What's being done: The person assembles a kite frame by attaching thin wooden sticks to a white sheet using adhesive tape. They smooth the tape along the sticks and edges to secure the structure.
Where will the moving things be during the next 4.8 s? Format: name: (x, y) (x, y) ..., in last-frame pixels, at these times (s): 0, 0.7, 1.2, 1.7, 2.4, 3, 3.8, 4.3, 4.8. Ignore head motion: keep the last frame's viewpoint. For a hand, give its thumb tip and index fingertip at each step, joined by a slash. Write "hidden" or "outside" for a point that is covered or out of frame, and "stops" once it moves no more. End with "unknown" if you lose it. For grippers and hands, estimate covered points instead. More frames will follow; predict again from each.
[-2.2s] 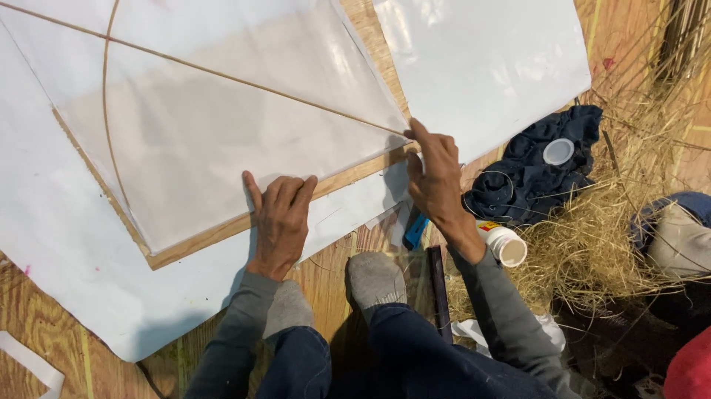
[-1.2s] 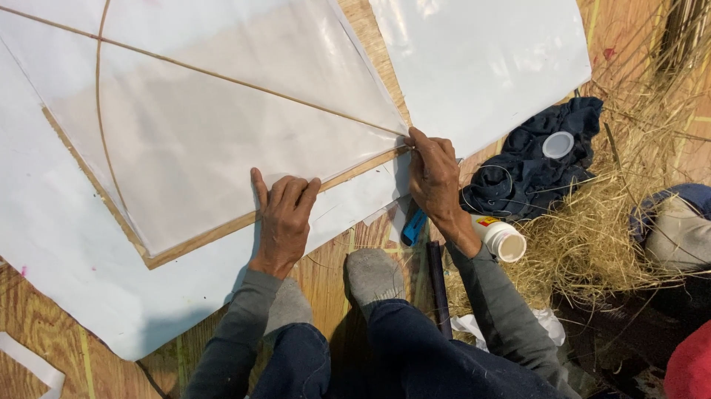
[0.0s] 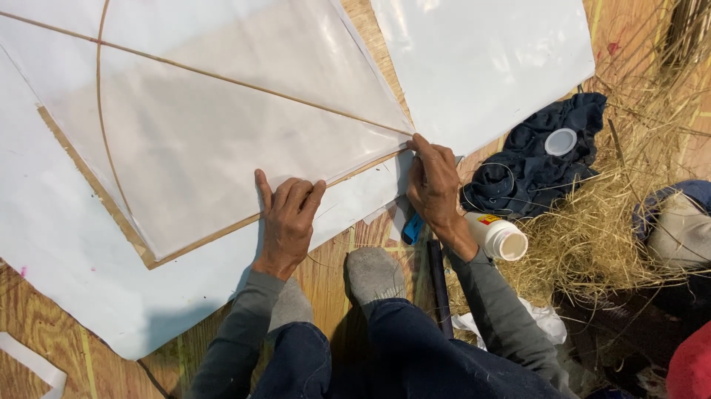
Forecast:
right hand: (421, 160)/(414, 136) (401, 171)/(396, 148) (411, 166)/(415, 141) (404, 167)/(408, 143) (450, 200)/(457, 174) (506, 262)/(512, 245) (512, 268)/(524, 240) (417, 165)/(415, 143) (378, 188)/(362, 166)

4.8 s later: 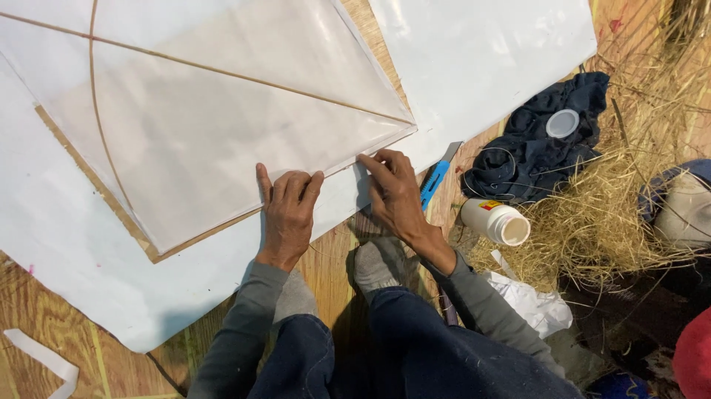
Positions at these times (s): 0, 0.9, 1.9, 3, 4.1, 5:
right hand: (377, 178)/(360, 157) (423, 148)/(416, 129) (428, 150)/(415, 131) (399, 166)/(384, 154) (405, 158)/(406, 127) (361, 178)/(358, 152)

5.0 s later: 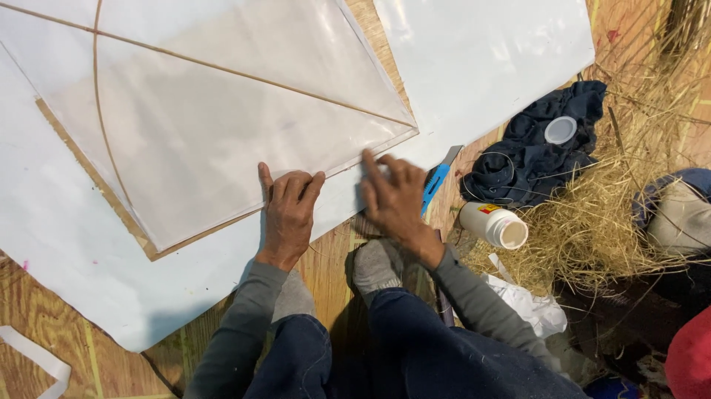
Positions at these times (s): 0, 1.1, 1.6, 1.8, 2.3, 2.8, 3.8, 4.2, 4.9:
left hand: (313, 190)/(321, 177) (292, 199)/(300, 180) (273, 206)/(276, 191) (273, 205)/(276, 189) (276, 209)/(278, 190) (280, 203)/(281, 190) (281, 202)/(277, 202) stops
right hand: (363, 179)/(361, 153) (490, 261)/(507, 232) (488, 250)/(506, 239) (484, 249)/(504, 242) (500, 248)/(520, 238) (322, 218)/(323, 178) (313, 216)/(309, 183) (326, 204)/(325, 172) (324, 213)/(322, 180)

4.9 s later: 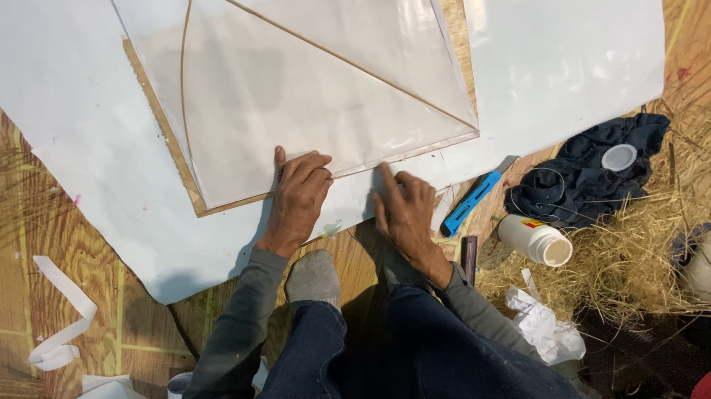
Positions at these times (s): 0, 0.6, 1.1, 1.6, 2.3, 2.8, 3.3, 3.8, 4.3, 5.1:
left hand: (333, 181)/(330, 179) (332, 181)/(331, 179) (331, 180)/(330, 178) (328, 188)/(331, 179) (276, 205)/(278, 187) (259, 195)/(262, 188) (271, 198)/(271, 190) stops
right hand: (375, 199)/(380, 166) (381, 190)/(383, 158) (418, 179)/(426, 149) (520, 198)/(540, 179) (521, 266)/(543, 258) (521, 265)/(544, 259) (560, 277)/(573, 259) (422, 231)/(410, 200) (340, 200)/(335, 170) (305, 216)/(300, 189)

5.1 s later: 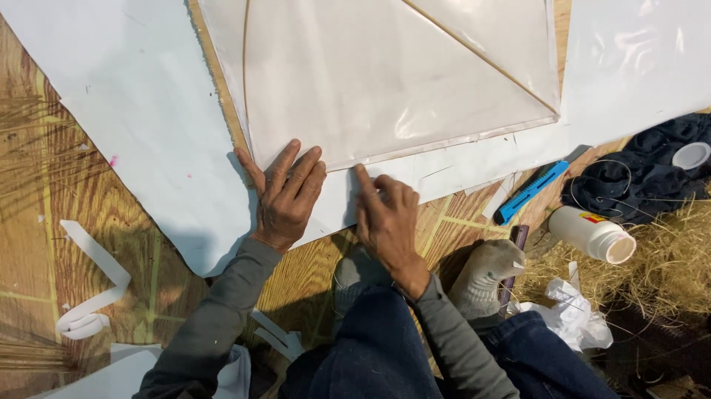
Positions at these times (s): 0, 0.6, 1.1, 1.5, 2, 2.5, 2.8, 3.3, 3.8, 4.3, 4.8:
left hand: (324, 174)/(323, 169) (324, 172)/(325, 169) (325, 171)/(324, 167) (325, 173)/(325, 167) (324, 171)/(325, 166) (324, 174)/(324, 167) (292, 190)/(287, 171) (290, 190)/(285, 171) (289, 189)/(285, 168) (288, 188)/(285, 169) (278, 184)/(274, 165)
right hand: (360, 198)/(358, 168) (414, 184)/(418, 152) (398, 187)/(404, 157) (366, 196)/(371, 162) (418, 175)/(423, 145) (352, 198)/(353, 167) (350, 192)/(355, 162) (349, 195)/(350, 165) (358, 189)/(361, 158) (355, 193)/(359, 160) (630, 236)/(669, 252)

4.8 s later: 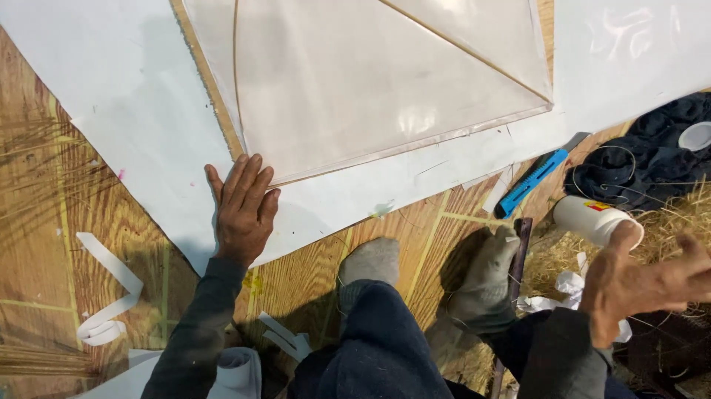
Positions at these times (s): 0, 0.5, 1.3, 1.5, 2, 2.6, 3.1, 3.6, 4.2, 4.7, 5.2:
left hand: (277, 189)/(271, 171) (272, 190)/(265, 174) (273, 197)/(263, 174) (265, 192)/(265, 174) (261, 190)/(265, 173) (251, 192)/(264, 174) (244, 192)/(262, 172) (236, 191)/(243, 161) (239, 189)/(247, 162) (248, 189)/(260, 168) (252, 189)/(262, 170)
right hand: (635, 223)/(677, 237) (582, 228)/(624, 235) (619, 213)/(639, 240) (451, 190)/(486, 167) (322, 205)/(324, 170) (291, 217)/(289, 180) (272, 223)/(264, 192) (261, 216)/(250, 186) (260, 221)/(252, 195) (277, 218)/(268, 184) (294, 212)/(293, 175)

